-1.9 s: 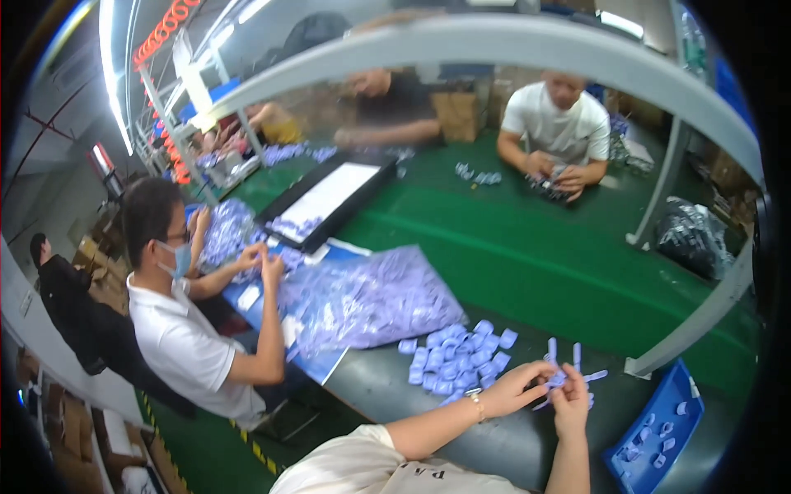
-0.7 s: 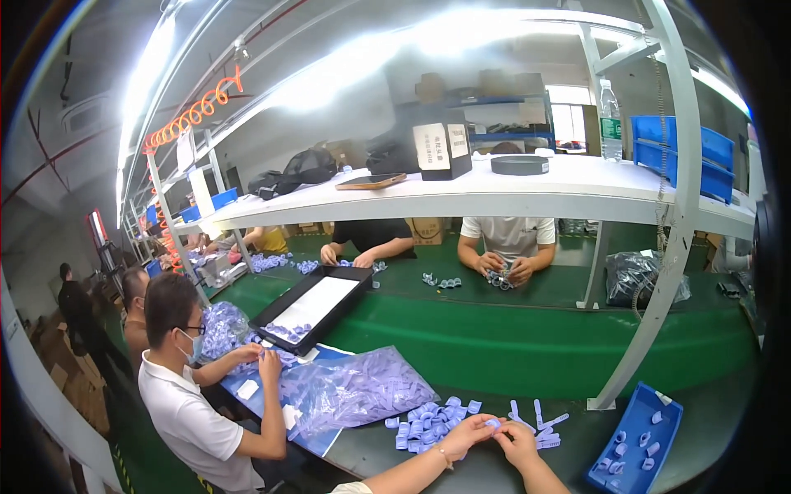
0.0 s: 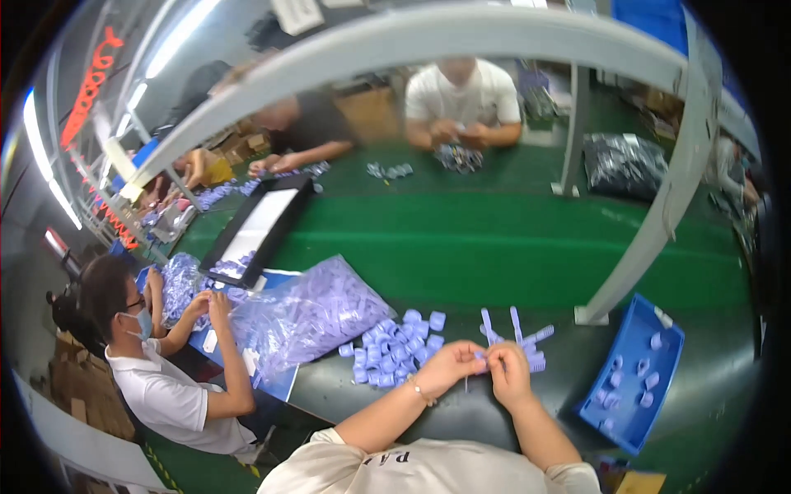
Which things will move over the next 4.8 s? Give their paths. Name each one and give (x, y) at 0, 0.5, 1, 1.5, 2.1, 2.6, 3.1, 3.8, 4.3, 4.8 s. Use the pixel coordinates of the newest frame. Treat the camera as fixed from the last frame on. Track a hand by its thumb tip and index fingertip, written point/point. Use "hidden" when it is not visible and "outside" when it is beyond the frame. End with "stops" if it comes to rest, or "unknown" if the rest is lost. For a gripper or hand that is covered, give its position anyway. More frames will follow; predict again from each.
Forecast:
purple plastic clip with strap: (481, 358) (484, 368) (486, 371) (479, 367) (460, 365) (457, 365) (462, 360) (468, 360) (474, 357) (467, 375)
left hand: (481, 362)/(486, 355) (477, 363)/(491, 361) (478, 372)/(494, 362) (477, 377)/(486, 359) (455, 368)/(469, 336) (450, 368)/(462, 333) (454, 370)/(451, 329) (458, 368)/(469, 336) (463, 363)/(477, 329) (457, 373)/(485, 352)
right hand: (489, 358)/(492, 359) (494, 345)/(494, 339) (488, 355)/(496, 344) (485, 351)/(489, 344) (475, 357)/(475, 354) (462, 368)/(466, 358) (466, 375)/(468, 366) (474, 371)/(476, 363) (479, 367)/(482, 361) (466, 383)/(475, 372)

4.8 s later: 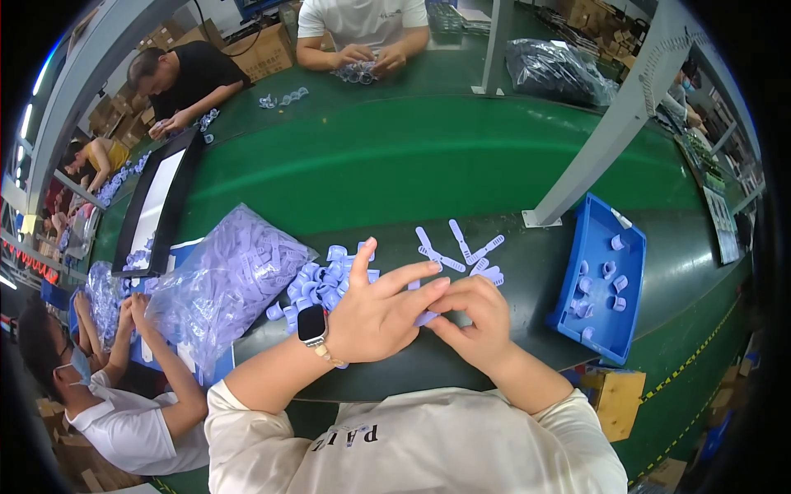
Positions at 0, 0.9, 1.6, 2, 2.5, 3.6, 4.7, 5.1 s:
purple plastic clip with strap: (425, 314) (421, 340) (410, 310) (421, 309) (422, 317) (423, 312) stops
left hand: (412, 312)/(443, 283) (408, 349)/(422, 343) (412, 322)/(415, 322) (409, 314)/(415, 310) (417, 330)/(416, 326) (418, 324)/(419, 320) (422, 326)/(419, 311) (426, 327)/(424, 314)
right hand: (426, 323)/(435, 308) (434, 317)/(433, 321) (428, 322)/(422, 315) (435, 331)/(429, 325) (431, 326)/(433, 319) (426, 321)/(431, 297) (433, 315)/(432, 311) (435, 313)/(434, 309)

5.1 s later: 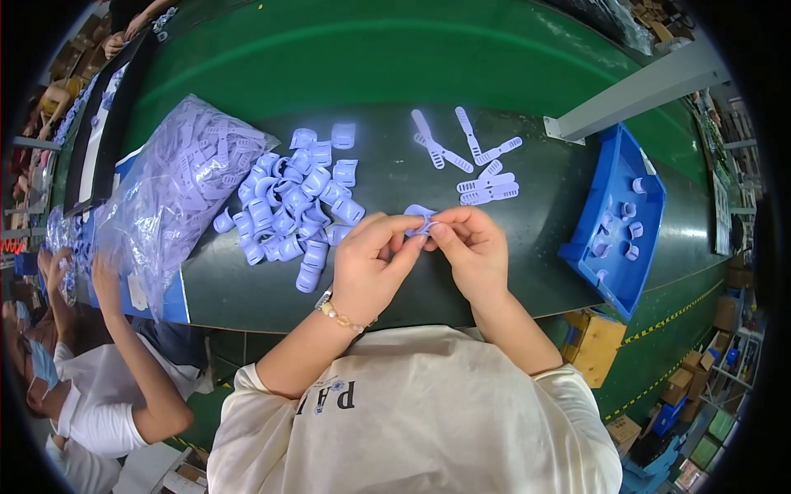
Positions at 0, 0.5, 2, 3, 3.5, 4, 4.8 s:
purple plastic clip with strap: (420, 220) (419, 220) (412, 234) (484, 268) (472, 259) (461, 265) (631, 233)
left hand: (420, 244)/(418, 227) (420, 244)/(418, 234) (396, 236)/(402, 237) (469, 278)/(475, 267) (461, 259)/(461, 260) (450, 274)/(440, 270) (445, 255)/(453, 249)
right hand: (433, 226)/(431, 219) (441, 217)/(441, 210) (417, 246)/(417, 226) (479, 277)/(488, 250) (463, 269)/(472, 235) (448, 272)/(456, 242) (644, 260)/(651, 245)

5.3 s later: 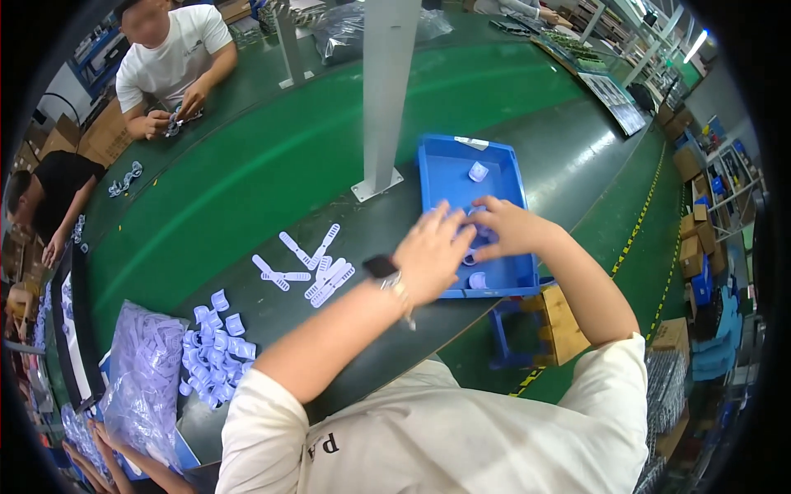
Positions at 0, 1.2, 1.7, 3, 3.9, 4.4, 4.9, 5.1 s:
bunch of assembled purple clips: (475, 235) (494, 193) (449, 201) (341, 252) (142, 358) (76, 380) stops
left hand: (455, 277)/(470, 230) (475, 202)/(478, 194) (423, 187)/(431, 169) (305, 241)/(323, 222) (130, 368)/(128, 350) (71, 390)/(72, 385) (64, 388)/(70, 375) (48, 365)/(58, 365)
right hand: (479, 261)/(465, 220) (494, 206)/(492, 189) (447, 207)/(463, 177) (367, 272)/(349, 245) (194, 348)/(159, 326) (382, 279)/(385, 229) (379, 302)/(368, 264) (376, 297)/(377, 256)

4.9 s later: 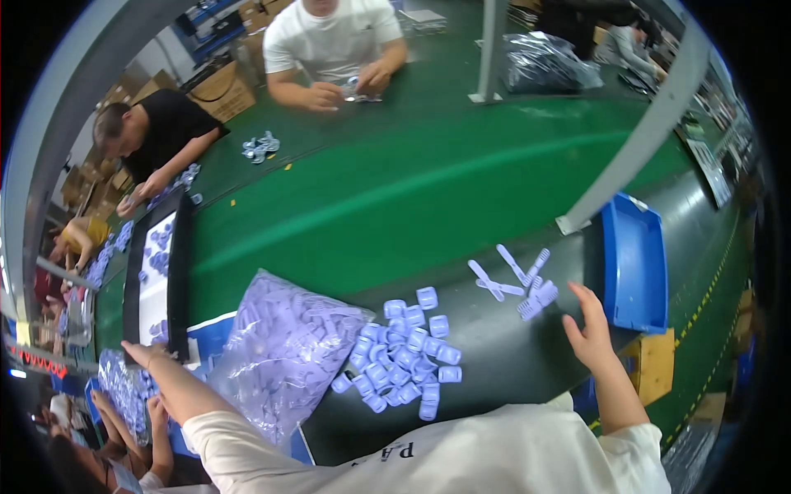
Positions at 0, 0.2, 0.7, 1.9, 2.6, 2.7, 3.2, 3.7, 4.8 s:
bunch of flat purple straps: (523, 285) (523, 285) (527, 285) (520, 282) (267, 419) (208, 438) (227, 406) hidden hidden
left hand: (119, 342)/(130, 328) (105, 313)/(118, 315) (439, 332)/(448, 303) (472, 299)/(475, 290) (250, 402)/(264, 399) (200, 431)/(204, 426) (235, 401)/(231, 395) (242, 416)/(230, 405) (428, 376)/(391, 337)
right hand: (570, 321)/(574, 286) (558, 316)/(569, 280) (527, 298)/(529, 270) (517, 274)/(518, 269) (527, 295)/(521, 274) (534, 288)/(529, 270) (525, 285)/(520, 266) (529, 281)/(524, 264) (419, 371)/(398, 332)

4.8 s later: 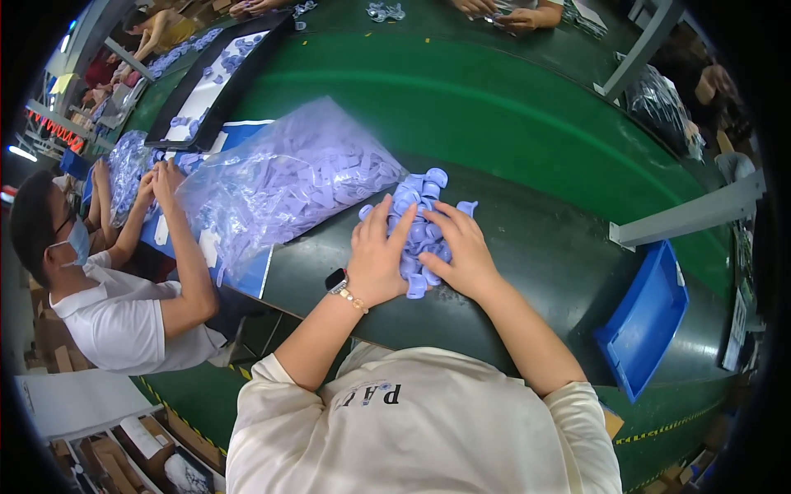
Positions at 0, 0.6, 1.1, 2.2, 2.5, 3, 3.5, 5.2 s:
pile of curved purple caps: (418, 230) (443, 223) (454, 230) (436, 230) (436, 230) (443, 231) (441, 225) (439, 213)
left hand: (425, 276)/(421, 209) (445, 265)/(452, 218) (444, 268)/(448, 222) (382, 223)/(373, 213) (366, 225)/(357, 206) (435, 319)/(435, 236) (437, 281)/(439, 233) (407, 220)/(417, 206)
right hand: (421, 263)/(428, 215) (440, 284)/(448, 232) (458, 313)/(471, 251) (511, 254)/(520, 227) (508, 255)/(515, 228) (463, 305)/(470, 238) (453, 288)/(444, 228) (454, 253)/(457, 240)

